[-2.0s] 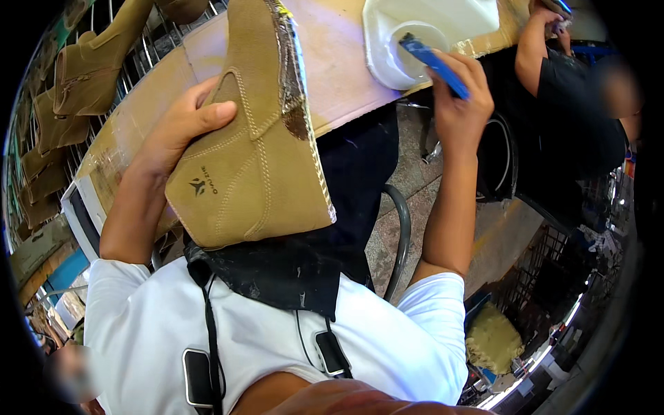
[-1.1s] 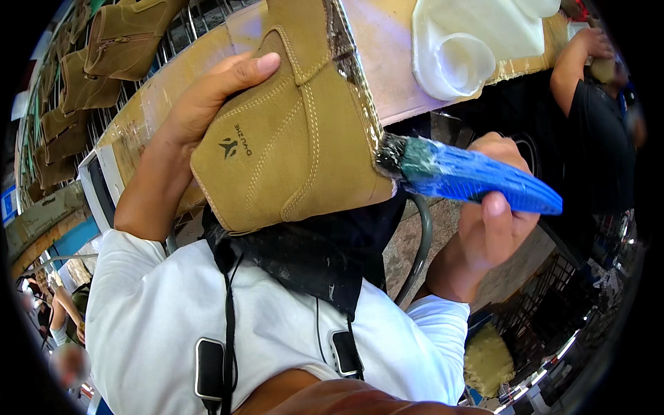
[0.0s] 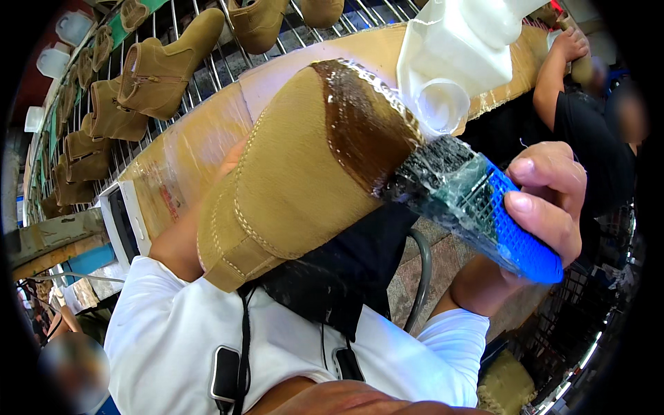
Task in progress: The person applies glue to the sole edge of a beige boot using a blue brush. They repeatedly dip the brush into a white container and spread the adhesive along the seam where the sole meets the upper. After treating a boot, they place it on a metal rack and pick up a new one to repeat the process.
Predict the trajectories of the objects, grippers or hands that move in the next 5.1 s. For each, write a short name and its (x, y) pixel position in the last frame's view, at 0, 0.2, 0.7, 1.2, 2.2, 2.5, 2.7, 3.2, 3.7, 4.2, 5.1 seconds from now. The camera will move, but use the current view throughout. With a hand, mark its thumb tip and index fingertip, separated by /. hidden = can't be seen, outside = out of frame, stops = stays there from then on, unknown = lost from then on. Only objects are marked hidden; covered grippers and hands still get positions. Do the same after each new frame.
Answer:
blue glue brush: (475, 207) (475, 183) (478, 105) (519, 171) (533, 168) (515, 152) (485, 127) (464, 104) (466, 127) (374, 105) (382, 155)
beige suede boot: (306, 171) (294, 166) (293, 175) (299, 53) hidden hidden hidden hidden hidden hidden hidden
beige suede boot: (166, 71) (166, 71) (166, 71) (166, 71) (166, 71) (270, 13) (229, 10) (174, 106) (294, 177) (295, 187) (300, 188)
left hand: (289, 130)/(332, 130) (303, 147)/(346, 146) (300, 161)/(345, 158) outside/(309, 9) outside (262, 12)/(257, 19) (205, 4)/(216, 1) (177, 114)/(168, 85) (290, 153)/(293, 123) (293, 168)/(300, 143) (294, 165)/(304, 147)
right hand: (489, 227)/(514, 185) (494, 201)/(513, 157) (481, 114)/(484, 102) (529, 199)/(532, 172) (546, 181)/(543, 163) (519, 158)/(519, 152) (473, 127)/(484, 119) (459, 98)/(461, 102) (461, 125)/(466, 124) (383, 95)/(378, 99) (385, 160)/(384, 145)

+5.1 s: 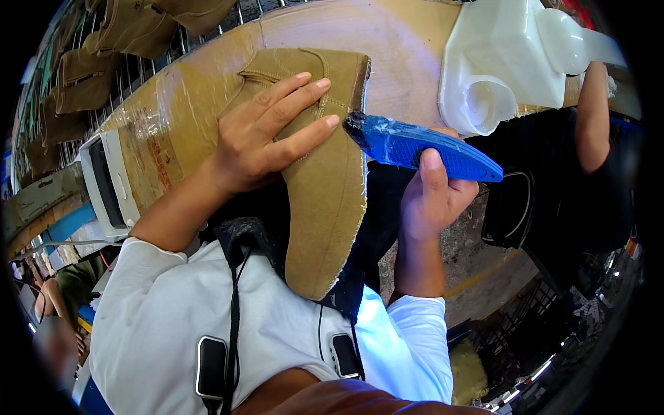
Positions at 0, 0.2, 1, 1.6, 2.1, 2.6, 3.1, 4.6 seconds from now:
blue glue brush: (423, 147) (435, 160) (463, 205) (462, 202) (518, 258) (571, 232) (570, 181) (505, 178)
beige suede boot: (320, 166) (321, 167) (327, 170) (354, 174) (411, 176) (485, 115) (494, 39) (359, 138)
left hand: (315, 135)/(334, 118) (315, 134)/(334, 117) (319, 134)/(362, 107) (328, 120)/(360, 77) (340, 104)/(396, 65) (380, 81)/(426, 23) (359, 61)/outside (320, 203)/(354, 76)
right hand: (427, 156)/(428, 136) (442, 166)/(441, 142) (477, 228)/(468, 184) (457, 236)/(472, 196) (541, 301)/(519, 254) (566, 316)/(580, 234) (577, 195)/(577, 176) (514, 208)/(515, 167)

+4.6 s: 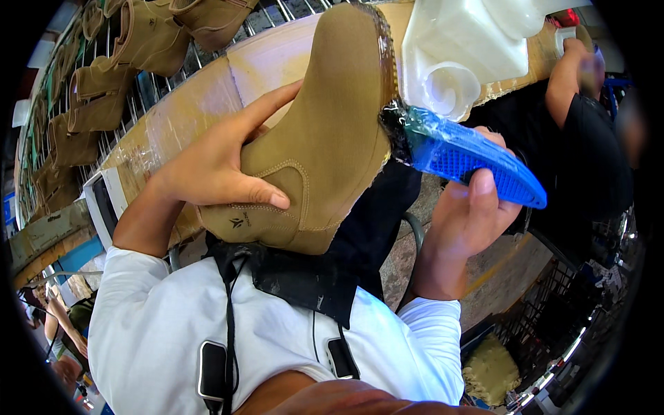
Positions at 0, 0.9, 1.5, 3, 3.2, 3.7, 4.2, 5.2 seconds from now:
blue glue brush: (464, 154) (429, 220) (496, 128) (470, 223) (474, 221) (491, 230) (478, 147) (452, 210)
beige suede boot: (316, 145) (303, 163) (302, 166) (312, 147) (307, 144) hidden hidden (253, 122)
left hand: (289, 208)/(307, 91) (296, 158)/(312, 74) (287, 138)/(301, 83) (274, 70)/(310, 73) (264, 67)/(308, 66) unknown
right hand: (478, 180)/(474, 141) (432, 256)/(443, 208) (493, 128)/(498, 123) (467, 241)/(488, 208) (473, 231)/(497, 207) (494, 238)/(521, 219) (485, 165)/(488, 131) (460, 238)/(467, 199)

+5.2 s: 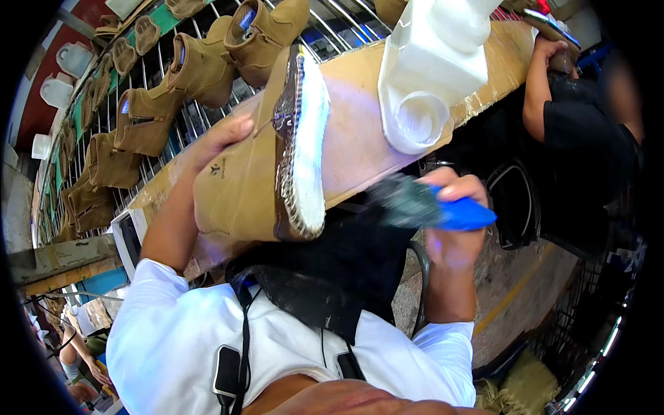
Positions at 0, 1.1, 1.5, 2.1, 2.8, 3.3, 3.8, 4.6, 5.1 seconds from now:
blue glue brush: (431, 205) (492, 158) (475, 136) (473, 132) (441, 110) (438, 109) (454, 113) (368, 142) (359, 137)
beige suede boot: (202, 66) (202, 66) (202, 66) (235, 58) (222, 69) (175, 81) (277, 188) (294, 214) (299, 213)
beige suede boot: (265, 39) (265, 39) (301, 26) (320, 36) (320, 36) (320, 36) (320, 36) hidden hidden
left hand: (252, 117)/(289, 111) outside (276, 7)/outside (253, 48)/(244, 40) (227, 63)/(231, 58) (186, 114)/(170, 84) (271, 154)/(262, 119) (288, 199)/(290, 171) (285, 198)/(294, 183)
right hand: (443, 227)/(441, 194) (510, 167)/(497, 155) (491, 146)/(481, 137) (478, 137)/(477, 135) (434, 111)/(443, 108) (433, 116)/(439, 110) (449, 114)/(454, 106) (382, 135)/(377, 133) (364, 133)/(363, 131)

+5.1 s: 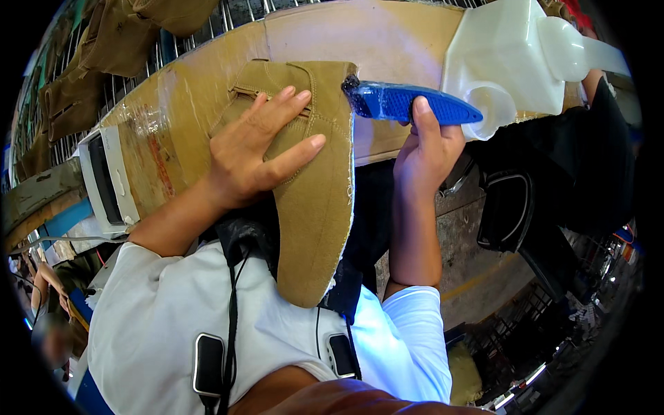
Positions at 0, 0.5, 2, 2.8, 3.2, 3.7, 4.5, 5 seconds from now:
blue glue brush: (412, 103) (413, 142) (428, 262) (443, 225) (492, 257) (550, 258) (533, 157) (497, 146)
beige suede boot: (311, 171) (312, 174) (318, 176) (346, 176) (373, 179) (427, 142) (273, 15) (329, 128)
left hand: (299, 150)/(320, 137) (301, 148)/(323, 137) (307, 142)/(333, 128) (308, 131)/(357, 96) (324, 123)/(371, 84) (338, 95)/(394, 49) (278, 68)/(289, 25) (316, 176)/(338, 71)
right hand: (421, 102)/(418, 97) (419, 151)/(419, 130) (430, 286)/(435, 235) (426, 250)/(453, 228) (509, 300)/(499, 254) (542, 330)/(563, 262) (527, 157)/(536, 150) (508, 144)/(504, 140)

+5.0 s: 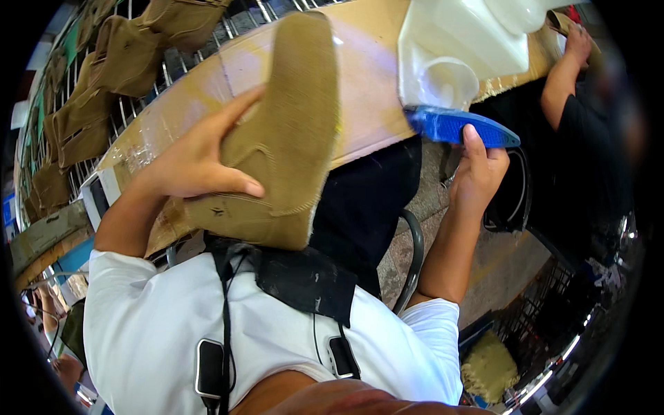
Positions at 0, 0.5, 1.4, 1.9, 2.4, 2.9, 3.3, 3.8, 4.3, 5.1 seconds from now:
blue glue brush: (461, 127) (458, 78) (412, 218) (404, 250) (440, 205) (483, 159) (473, 132) (423, 166) (452, 236) (461, 258)
beige suede boot: (280, 145) (303, 160) (281, 173) (268, 185) (281, 177) (276, 169) (268, 162) (275, 165) (273, 160) (285, 166)
left hand: (258, 195)/(269, 92) (274, 221)/(295, 100) (264, 205)/(284, 77) (254, 183)/(280, 82) (275, 169)/(295, 86) (262, 137)/(287, 75) (249, 109)/(271, 78) (259, 109)/(279, 84) (230, 84)/(261, 79) (236, 78)/(279, 74)
right hand: (471, 122)/(468, 118) (490, 86)/(482, 68) (419, 264)/(425, 210) (404, 283)/(425, 237) (421, 227)/(454, 180) (498, 172)/(498, 151) (467, 134)/(475, 126) (439, 185)/(442, 153) (451, 294)/(479, 226) (466, 306)/(506, 249)

